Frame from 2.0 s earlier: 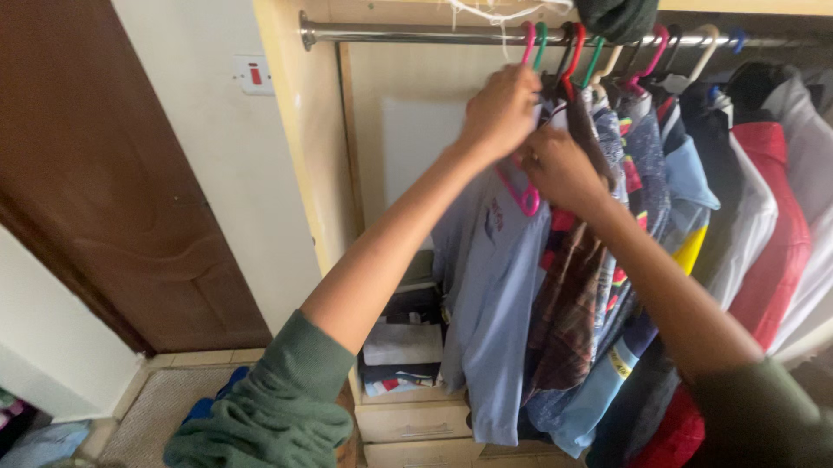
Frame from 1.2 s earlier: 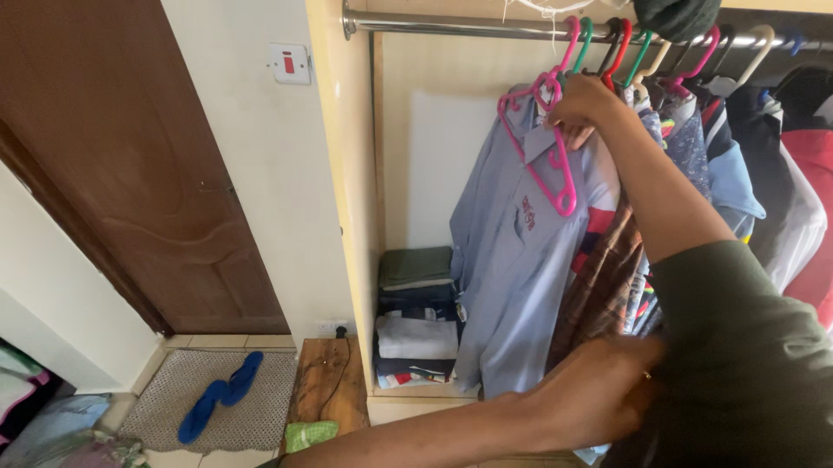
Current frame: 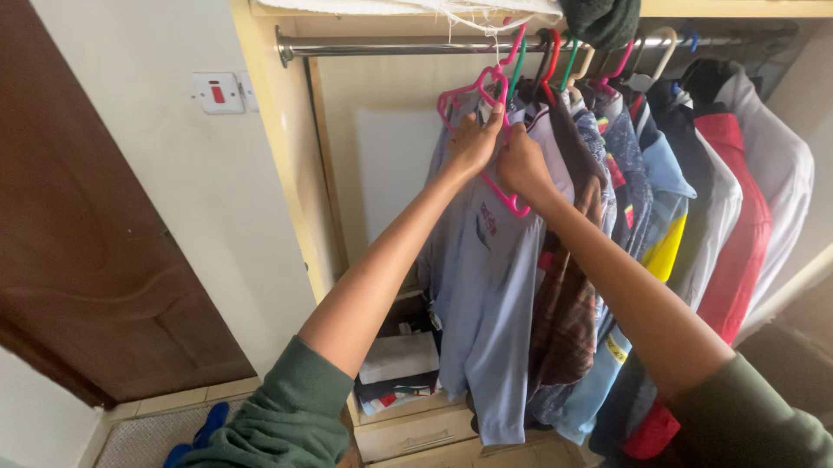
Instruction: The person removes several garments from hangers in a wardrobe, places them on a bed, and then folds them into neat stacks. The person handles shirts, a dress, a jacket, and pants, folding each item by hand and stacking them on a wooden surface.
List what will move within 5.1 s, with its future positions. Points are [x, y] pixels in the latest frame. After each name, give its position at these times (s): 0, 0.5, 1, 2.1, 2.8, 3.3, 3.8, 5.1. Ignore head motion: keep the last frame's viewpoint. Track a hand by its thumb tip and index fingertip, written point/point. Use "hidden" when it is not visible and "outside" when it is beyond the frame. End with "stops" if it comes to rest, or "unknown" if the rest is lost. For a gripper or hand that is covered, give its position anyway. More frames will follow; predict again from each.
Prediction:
pink plastic hanger: [489, 140] [555, 214] [741, 462] outside outside outside hidden hidden
bunch of shirts with light blue logo shirt: [501, 279] [501, 279] [501, 279] [501, 279] [501, 279] [501, 279] [501, 279] [545, 228]
left hand: [500, 110]/[474, 119] [527, 109]/[490, 107] [679, 306]/[654, 244] outside outside outside outside [610, 10]/[595, 25]
right hand: [506, 146]/[512, 139] [590, 245]/[581, 244] outside unknown

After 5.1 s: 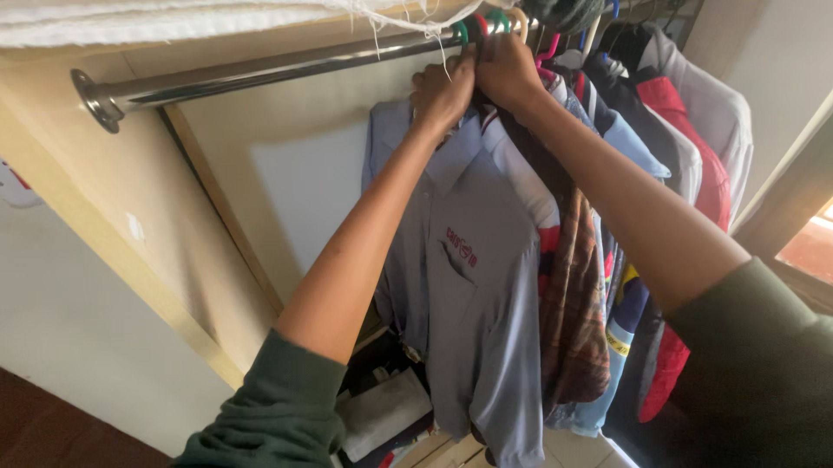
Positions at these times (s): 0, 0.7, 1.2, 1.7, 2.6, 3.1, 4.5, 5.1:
bunch of shirts with light blue logo shirt: [475, 266] [465, 257] [483, 252] [472, 247] [480, 299] [521, 330] hidden outside
left hand: [472, 46]/[460, 58] [444, 19]/[451, 39] [456, 18]/[443, 36] [456, 53]/[437, 48] [466, 80]/[464, 88] [555, 115]/[545, 123] unknown
right hand: [477, 60]/[480, 61] [455, 38]/[448, 35] [481, 23]/[470, 27] [470, 36]/[464, 38] [454, 61]/[450, 53] [570, 65]/[559, 88] unknown

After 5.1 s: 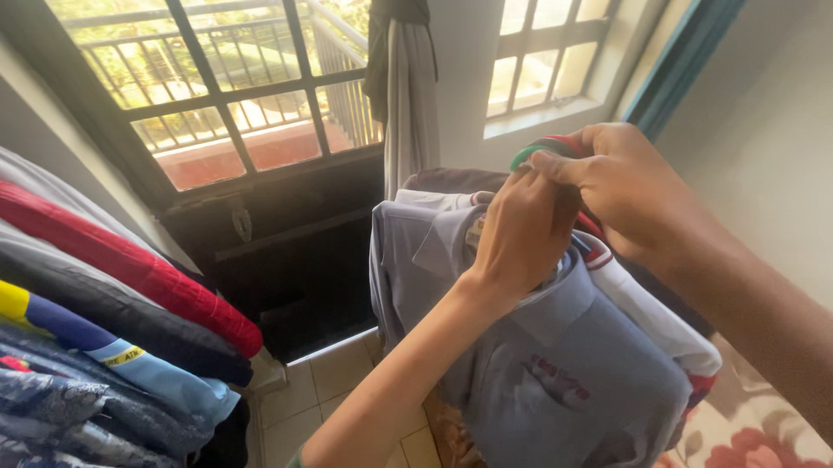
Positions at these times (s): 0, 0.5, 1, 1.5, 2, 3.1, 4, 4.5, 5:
bunch of shirts with light blue logo shirt: [547, 358] [574, 372] [658, 384] [627, 406] [611, 398] [626, 365] stops
bunch of shirts with grey-blue floral shirt: [59, 429] [59, 429] [59, 429] [59, 429] [59, 429] [59, 429] outside outside outside
left hand: [571, 194]/[569, 183] [649, 256]/[649, 244] [722, 308]/[717, 301] [661, 361]/[657, 342] [645, 364]/[644, 343] [461, 241]/[449, 223] outside outside outside
right hand: [542, 150]/[529, 159] [628, 217]/[627, 228] [709, 292]/[714, 294] [740, 329]/[745, 326] [735, 343]/[753, 331] [448, 228]/[439, 224] outside outside outside

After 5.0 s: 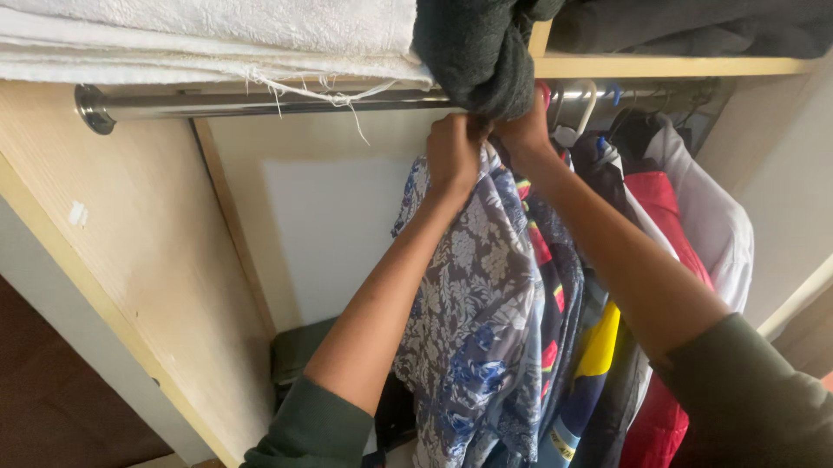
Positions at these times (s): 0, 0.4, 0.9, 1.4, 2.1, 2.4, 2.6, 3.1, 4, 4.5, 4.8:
bunch of shirts with grey-blue floral shirt: [475, 306] [473, 338] [445, 428] outside outside hidden hidden hidden hidden hidden hidden
left hand: [488, 120]/[482, 118] [488, 144]/[490, 143] [484, 270]/[474, 226] [428, 376]/[490, 312] outside outside unknown
right hand: [483, 104]/[486, 87] [497, 112]/[490, 109] [509, 199]/[499, 214] [574, 338]/[557, 358] unknown

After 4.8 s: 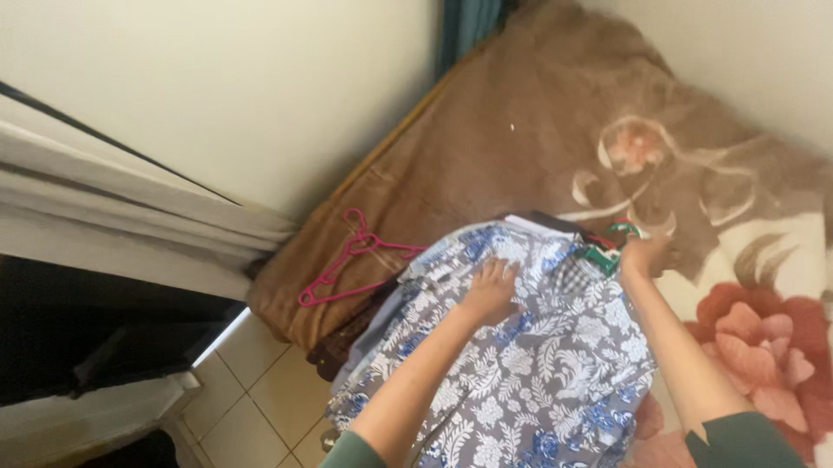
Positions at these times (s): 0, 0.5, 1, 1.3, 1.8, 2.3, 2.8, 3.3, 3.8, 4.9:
bunch of shirts with grey-blue floral shirt: [514, 364] [640, 360] stops
left hand: [522, 310]/[514, 261] [421, 333]/[391, 267] unknown
right hand: [630, 233]/[651, 230] [433, 195]/[440, 177] unknown

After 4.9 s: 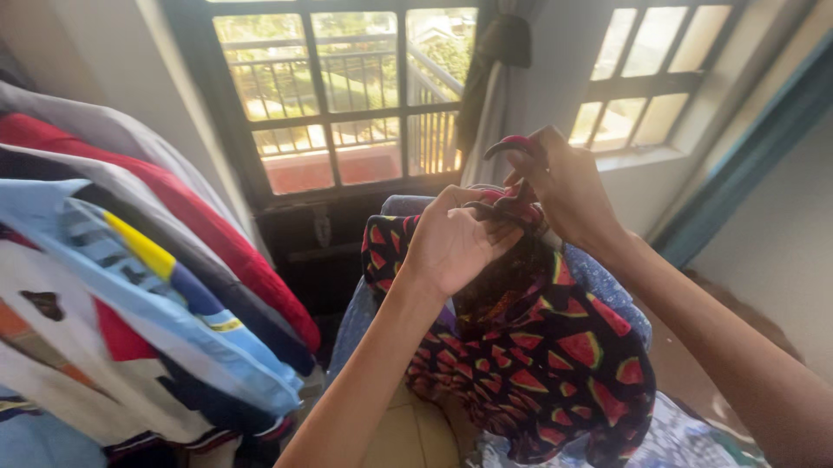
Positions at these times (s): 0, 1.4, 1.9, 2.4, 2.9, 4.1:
bunch of shirts with watermelon print shirt: [521, 344] outside outside outside outside [668, 416]
left hand: [474, 190]/[510, 190] [508, 343]/[535, 332] [592, 407]/[607, 396] [641, 402]/[652, 405] [669, 454]/[662, 411] [588, 330]/[564, 306]
right hand: [516, 153]/[520, 160] [721, 379]/[697, 381] [755, 446]/[745, 444] [792, 455]/[781, 453] [755, 442]/[745, 446] [616, 306]/[616, 308]

